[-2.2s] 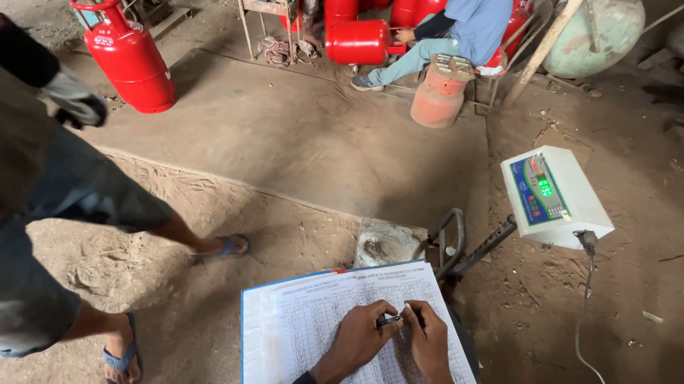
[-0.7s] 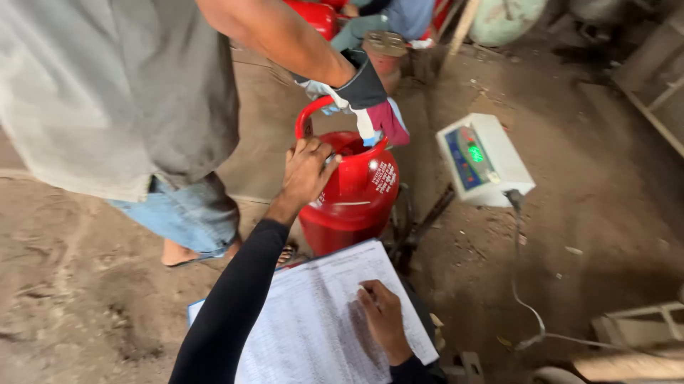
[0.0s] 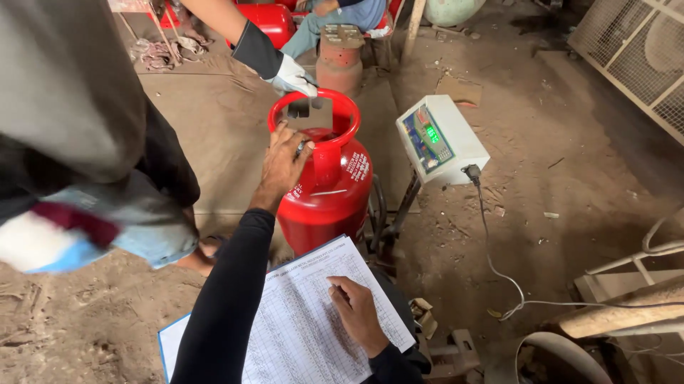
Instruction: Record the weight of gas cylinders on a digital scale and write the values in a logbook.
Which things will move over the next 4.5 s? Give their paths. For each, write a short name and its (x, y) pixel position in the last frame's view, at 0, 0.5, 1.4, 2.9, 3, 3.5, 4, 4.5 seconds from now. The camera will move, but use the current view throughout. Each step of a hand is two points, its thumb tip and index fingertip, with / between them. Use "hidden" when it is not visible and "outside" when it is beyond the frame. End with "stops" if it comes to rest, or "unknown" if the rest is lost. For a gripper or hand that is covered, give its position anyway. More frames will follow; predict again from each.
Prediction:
black pen: (300, 148) (283, 282) (291, 313) (336, 366) (383, 354) (352, 313) stops
left hand: (312, 145)/(307, 141) (296, 270)/(307, 275) (304, 302)/(309, 302) (319, 341)/(338, 341) (321, 335)/(325, 330) (307, 313)/(301, 297) (317, 326)/(311, 306) (317, 327)/(310, 305)
right hand: (329, 287)/(328, 280) (336, 290)/(330, 281) (350, 171)/(349, 172) (335, 365)/(332, 357) (356, 341)/(361, 341) (337, 306)/(339, 310) (338, 307)/(341, 314) (341, 306)/(344, 313)

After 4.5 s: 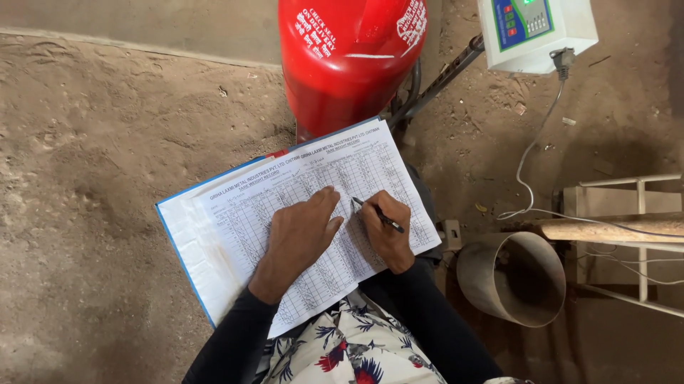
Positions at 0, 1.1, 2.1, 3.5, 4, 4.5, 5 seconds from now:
black pen: (379, 215) (394, 208) (323, 178) hidden hidden (336, 181) (340, 178)
left hand: (341, 221)/(335, 197) (339, 214)/(330, 194) (338, 170)/(342, 173) unknown
right hand: (366, 201)/(369, 209) (381, 196)/(378, 203) (351, 161)/(348, 163) unknown

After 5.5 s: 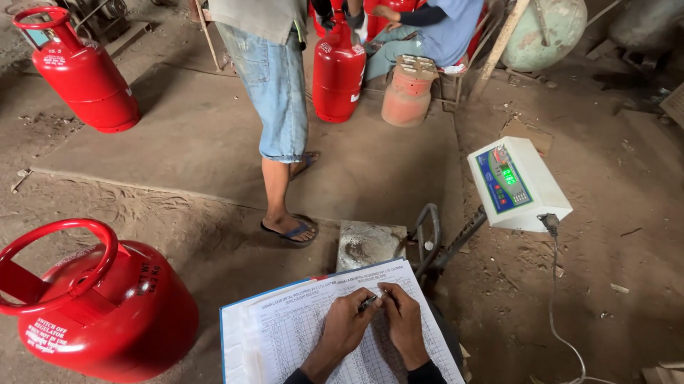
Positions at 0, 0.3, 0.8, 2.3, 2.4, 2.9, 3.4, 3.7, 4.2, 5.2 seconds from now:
black pen: (368, 302) (368, 302) (368, 301) (359, 296) (356, 294) (370, 242) (383, 196) (391, 170) (379, 159) (339, 314)
small white chalk piece: (384, 294) hidden hidden hidden hidden hidden hidden hidden (390, 299) (413, 213)
red gas cylinder: (107, 307) (107, 307) (107, 307) (107, 307) (107, 307) (330, 211) (374, 208) (376, 204) (381, 206) (373, 202)
left hand: (379, 301)/(377, 301) (380, 300)/(377, 300) (380, 300)/(377, 301) (371, 292)/(363, 307) (369, 287)/(362, 304) (332, 225)/(328, 212) (378, 175)/(373, 164) (391, 173)/(386, 162) (387, 162)/(385, 148) (350, 307)/(355, 311)
right hand: (384, 295)/(380, 286) (396, 300)/(391, 288) (398, 303)/(393, 291) (396, 304)/(391, 292) (395, 305)/(391, 292) (394, 305)/(390, 295) (391, 306)/(386, 296) (391, 306)/(387, 297) (390, 303)/(386, 294) (415, 217)/(415, 213)

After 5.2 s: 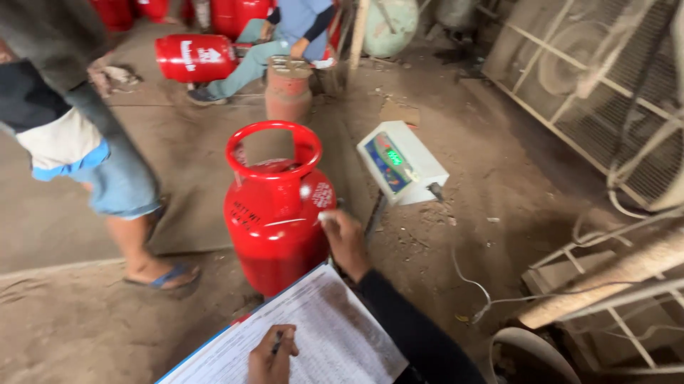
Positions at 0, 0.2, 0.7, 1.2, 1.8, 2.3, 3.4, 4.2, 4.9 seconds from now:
black pen: (277, 342) (280, 336) (283, 334) (298, 366) (392, 377) outside (360, 375) (360, 373) outside
small white chalk piece: (322, 217) (307, 189) (327, 198) (324, 264) (320, 376) hidden hidden hidden hidden
blue-covered logbook: (294, 339) (294, 339) (294, 339) (294, 339) (294, 339) (280, 373) outside outside (280, 365)
left hand: (286, 330)/(292, 331) (291, 323)/(297, 328) (294, 323)/(301, 333) (279, 351)/(307, 334) (323, 372)/(326, 369) (259, 383)/(245, 364) outside outside (301, 363)/(307, 352)
right hand: (324, 220)/(323, 216) (313, 194)/(314, 192) (325, 202)/(326, 201) (300, 381)/(292, 367) outside/(389, 344) outside (343, 368)/(345, 370) (345, 364)/(347, 367) outside/(302, 364)

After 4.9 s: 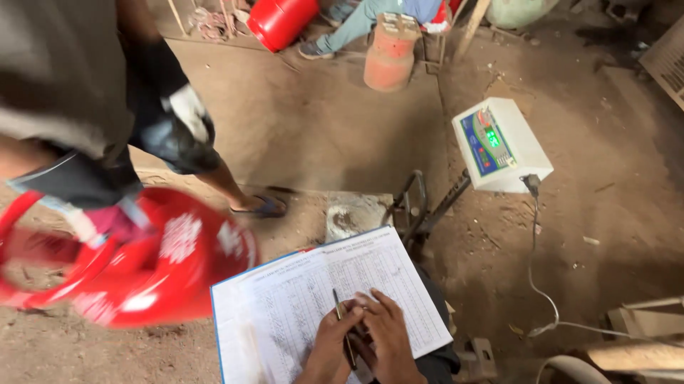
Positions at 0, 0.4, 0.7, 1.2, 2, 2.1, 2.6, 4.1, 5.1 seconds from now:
black pen: (344, 329) (325, 292) (308, 213) (387, 139) (355, 129) (353, 130) (342, 262) (334, 300) (428, 355)
small white chalk piece: hidden hidden (395, 294) (394, 296) (391, 306) (389, 305) (388, 301) (408, 172) (332, 299)
red gas cylinder: (150, 261) (150, 261) (150, 261) (382, 174) (375, 180) (373, 179) (367, 181) stops
left hand: (355, 310)/(362, 304) (341, 291)/(354, 292) (322, 199)/(322, 203) (399, 137)/(392, 134) (370, 130)/(368, 134) (368, 130)/(365, 134) (355, 253)/(366, 261) (348, 292)/(347, 293) (351, 290)/(349, 285)
right hand: (354, 331)/(357, 311) (394, 299)/(391, 292) (395, 295)/(393, 296) (393, 297)/(392, 297) (390, 304)/(388, 302) (389, 304)/(387, 302) (387, 302)/(386, 299) (411, 177)/(412, 176) (422, 349)/(423, 343)

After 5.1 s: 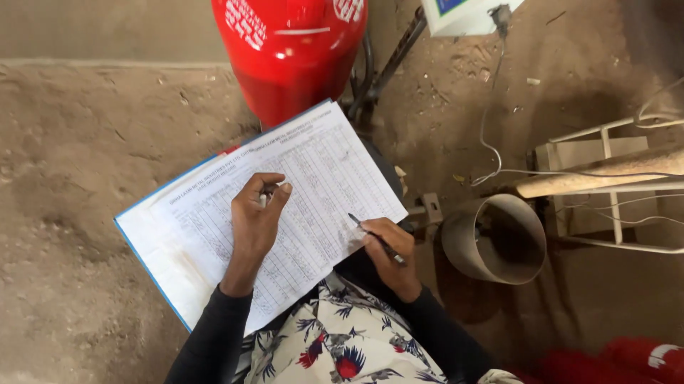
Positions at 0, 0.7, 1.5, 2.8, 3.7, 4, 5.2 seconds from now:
black pen: (376, 239) (375, 256) (373, 251) (282, 179) (289, 182) (289, 184) (279, 179)
small white chalk piece: (264, 198) (264, 199) (261, 199) (304, 162) hidden hidden hidden
left hand: (285, 185)/(283, 179) (289, 188)/(283, 182) (289, 188)/(282, 181) (296, 174)/(297, 174) (304, 184)/(300, 176) (305, 184)/(300, 178) (294, 176)/(291, 173)
right hand: (370, 234)/(370, 228) (356, 243)/(362, 247) (356, 238)/(362, 242) (305, 153)/(304, 153) stops

